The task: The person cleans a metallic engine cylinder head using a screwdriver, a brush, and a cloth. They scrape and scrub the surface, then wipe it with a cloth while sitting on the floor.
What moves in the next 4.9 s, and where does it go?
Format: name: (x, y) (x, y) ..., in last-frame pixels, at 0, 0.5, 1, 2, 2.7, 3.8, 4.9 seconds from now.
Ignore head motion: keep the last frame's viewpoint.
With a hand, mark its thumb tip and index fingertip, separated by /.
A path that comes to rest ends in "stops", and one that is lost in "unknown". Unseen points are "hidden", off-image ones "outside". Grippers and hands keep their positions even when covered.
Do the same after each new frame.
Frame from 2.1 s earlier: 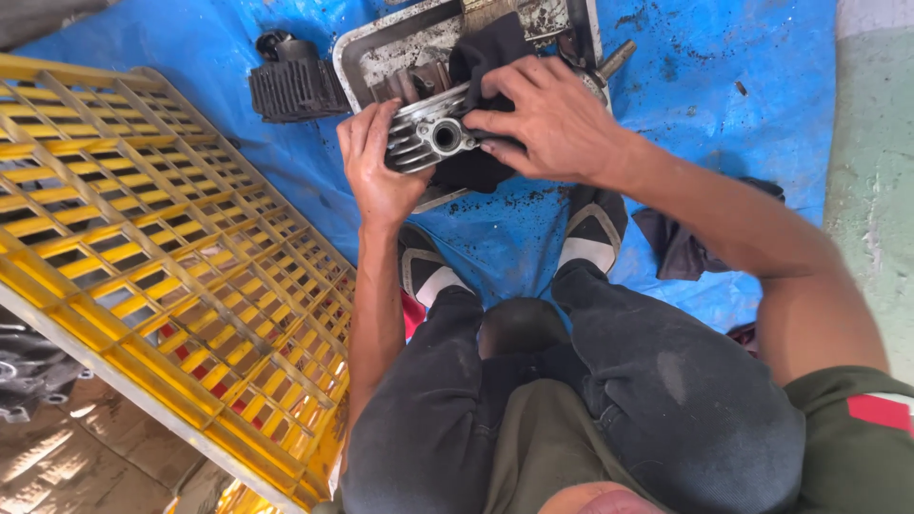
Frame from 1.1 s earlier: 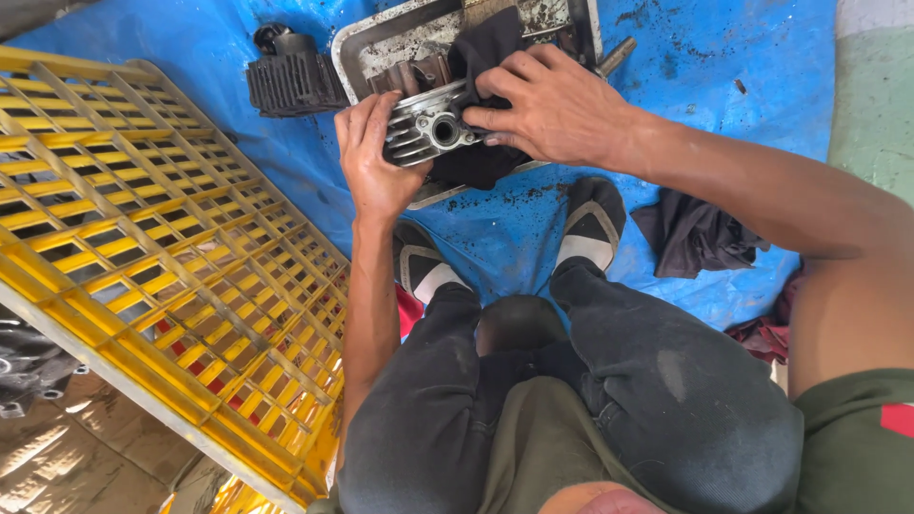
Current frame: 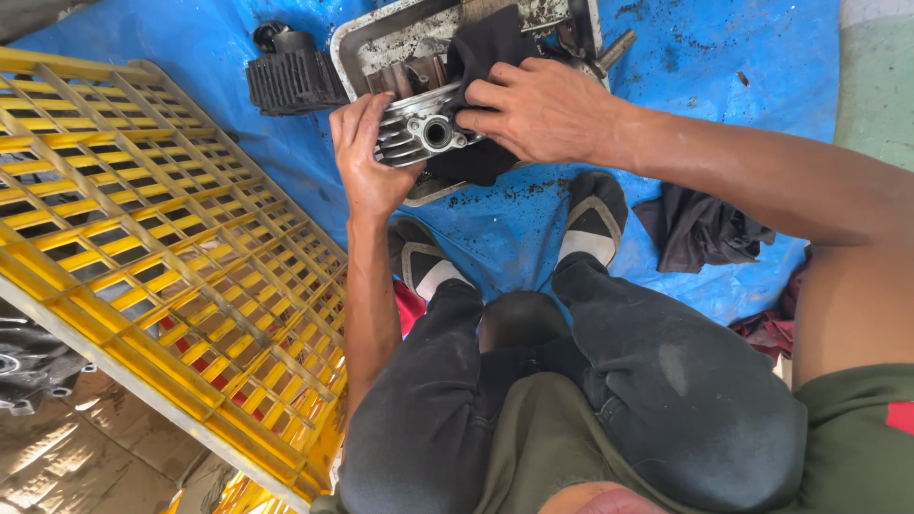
silver finned engine cylinder head: (426, 123) (423, 122) (431, 122) (431, 113) (432, 113) (429, 126) (403, 147)
black wiping cloth: (483, 74) (478, 80) (499, 89) (490, 115) (490, 116) (510, 92) (508, 93)
left hand: (420, 147)/(388, 96) (420, 146)/(390, 93) (419, 146)/(385, 95) (425, 144)/(382, 98) (424, 145)/(383, 98) (420, 156)/(385, 105) (404, 162)/(357, 123)
right hand: (493, 145)/(461, 120) (491, 136)/(475, 107) (515, 96)/(513, 86) (488, 55)/(485, 46) (484, 60)/(490, 42) (545, 95)/(563, 88) (552, 72)/(563, 73)

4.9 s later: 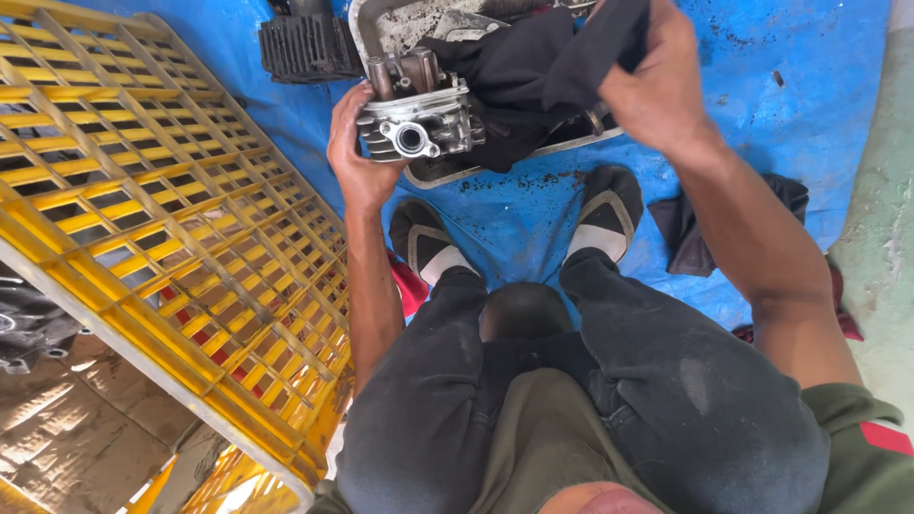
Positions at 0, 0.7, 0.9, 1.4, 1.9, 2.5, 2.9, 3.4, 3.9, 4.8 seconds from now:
silver finned engine cylinder head: (417, 121) (411, 118) (418, 117) (420, 119) (418, 112) (425, 108) (424, 108) (423, 108) (428, 112) (429, 104)
black wiping cloth: (536, 71) (481, 76) (486, 80) (479, 63) (505, 51) (519, 65) (501, 61) stops
screwdriver with translucent grey handle: hidden hidden hidden hidden hidden hidden hidden hidden (618, 10) (607, 48)
left hand: (417, 138)/(371, 92) (416, 135)/(371, 90) (417, 138)/(373, 91) (415, 134)/(377, 91) (419, 133)/(382, 88) (425, 133)/(377, 90) (423, 134)/(375, 90) (419, 130)/(376, 87) (417, 137)/(385, 85) (412, 123)/(398, 69)
right hand: (582, 53)/(593, 55) (493, 153)/(457, 133) (523, 123)/(502, 103) (502, 121)/(494, 105) (482, 137)/(479, 125) (585, 23)/(571, 20) (568, 13)/outside (592, 22)/(583, 8) outside (539, 116)/(490, 114)

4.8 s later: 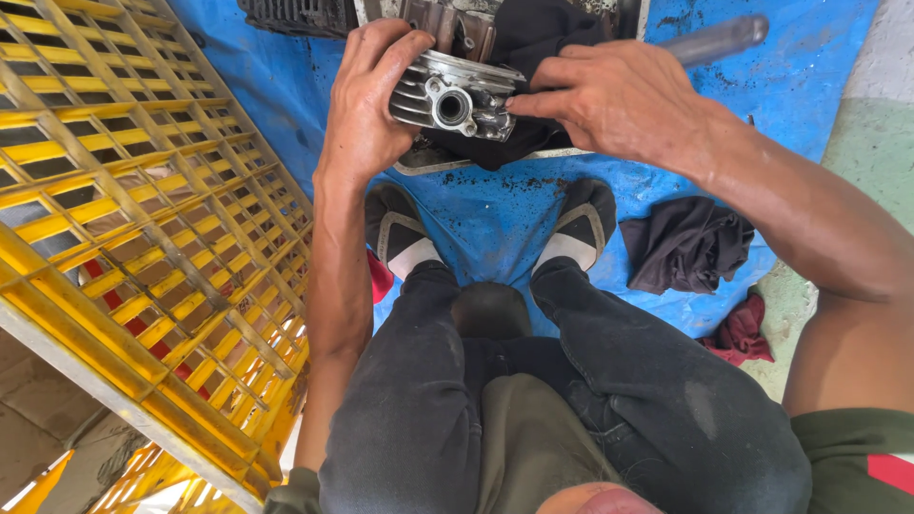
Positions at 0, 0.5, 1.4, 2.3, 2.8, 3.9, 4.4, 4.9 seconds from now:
screwdriver with translucent grey handle: (650, 60) (640, 93) (638, 56) (631, 97) (633, 51) (651, 71) (620, 28) (624, 14)
right hand: (565, 118)/(516, 107) (557, 131)/(516, 116) (547, 126)/(507, 117) (536, 130)/(503, 116) (530, 121)/(507, 115) (556, 133)/(519, 115) (547, 121)/(529, 116) (546, 114)/(515, 109)

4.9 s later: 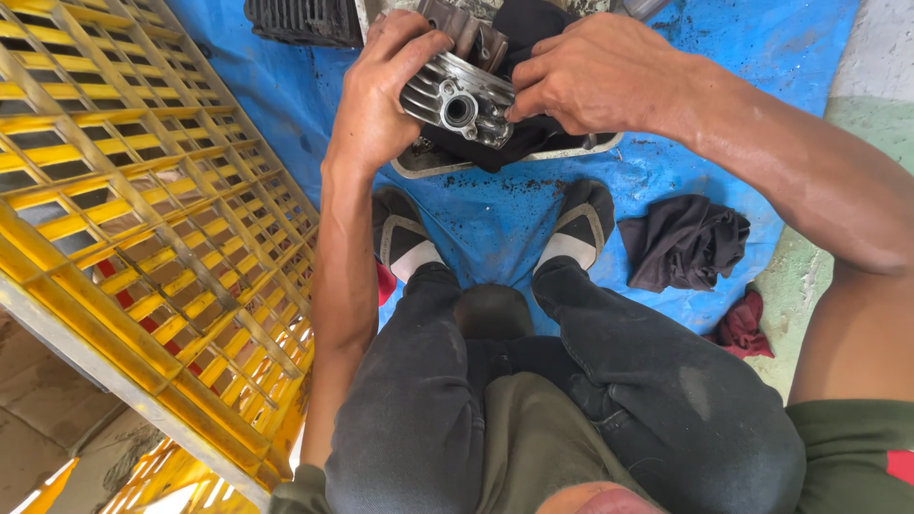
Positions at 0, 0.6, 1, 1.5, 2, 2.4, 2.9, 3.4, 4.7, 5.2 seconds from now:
silver finned engine cylinder head: (457, 87) (459, 85) (462, 84) (460, 75) (463, 79) (463, 75) (463, 75) (463, 65) (477, 54) (478, 55)
screwdriver with translucent grey handle: (614, 20) (622, 22) (631, 52) (648, 64) (630, 54) (634, 58) (635, 57) (634, 71) (650, 43) (673, 15)
left hand: (432, 100)/(443, 43) (432, 99)/(447, 39) (434, 96)/(446, 39) (435, 87)/(441, 22) (439, 85)/(453, 19) (436, 85)/(456, 18) (432, 86)/(454, 13) (429, 84)/(453, 0) outside unknown
right hand: (542, 115)/(512, 111) (550, 120)/(513, 115) (555, 125)/(515, 120) (552, 109)/(522, 92) (536, 109)/(515, 91) (538, 115)/(511, 92) (532, 108)/(507, 83) (533, 103)/(500, 79) (545, 86)/(522, 65) (555, 77)/(531, 59)

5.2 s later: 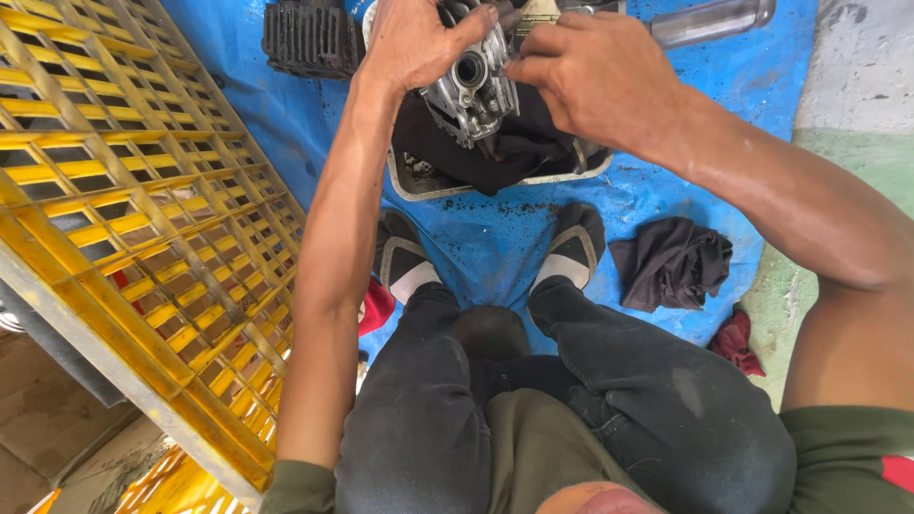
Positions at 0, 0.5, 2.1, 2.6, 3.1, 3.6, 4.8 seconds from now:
screwdriver with translucent grey handle: (646, 36) (635, 14) (605, 80) (600, 79) (612, 102) (618, 105) (604, 81)
right hand: (542, 92)/(519, 76) (543, 81)/(522, 73) (517, 119)/(516, 106) (519, 114)/(505, 93) (525, 116)/(524, 102) (526, 116)/(495, 91) (511, 104)/(511, 90)

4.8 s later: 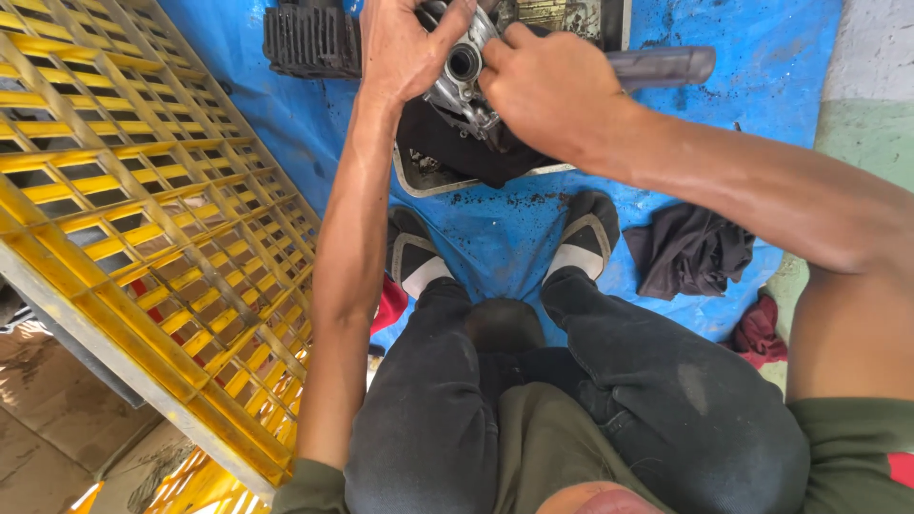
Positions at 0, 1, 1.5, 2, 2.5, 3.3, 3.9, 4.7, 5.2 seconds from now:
silver finned engine cylinder head: (463, 69) hidden hidden hidden (466, 77) (460, 80) (469, 87) (462, 80) (457, 81)
screwdriver with translucent grey handle: (603, 70) (614, 108) (614, 79) (615, 78) (616, 83) (605, 82) (603, 71) (593, 64) (604, 81)
right hand: (508, 99)/(507, 85) (520, 133)/(501, 113) (522, 124)/(498, 113) (527, 127)/(495, 117) (527, 127)/(496, 117) (521, 127)/(490, 116) (510, 129)/(492, 123) (513, 128)/(485, 117) (516, 125)/(486, 118)

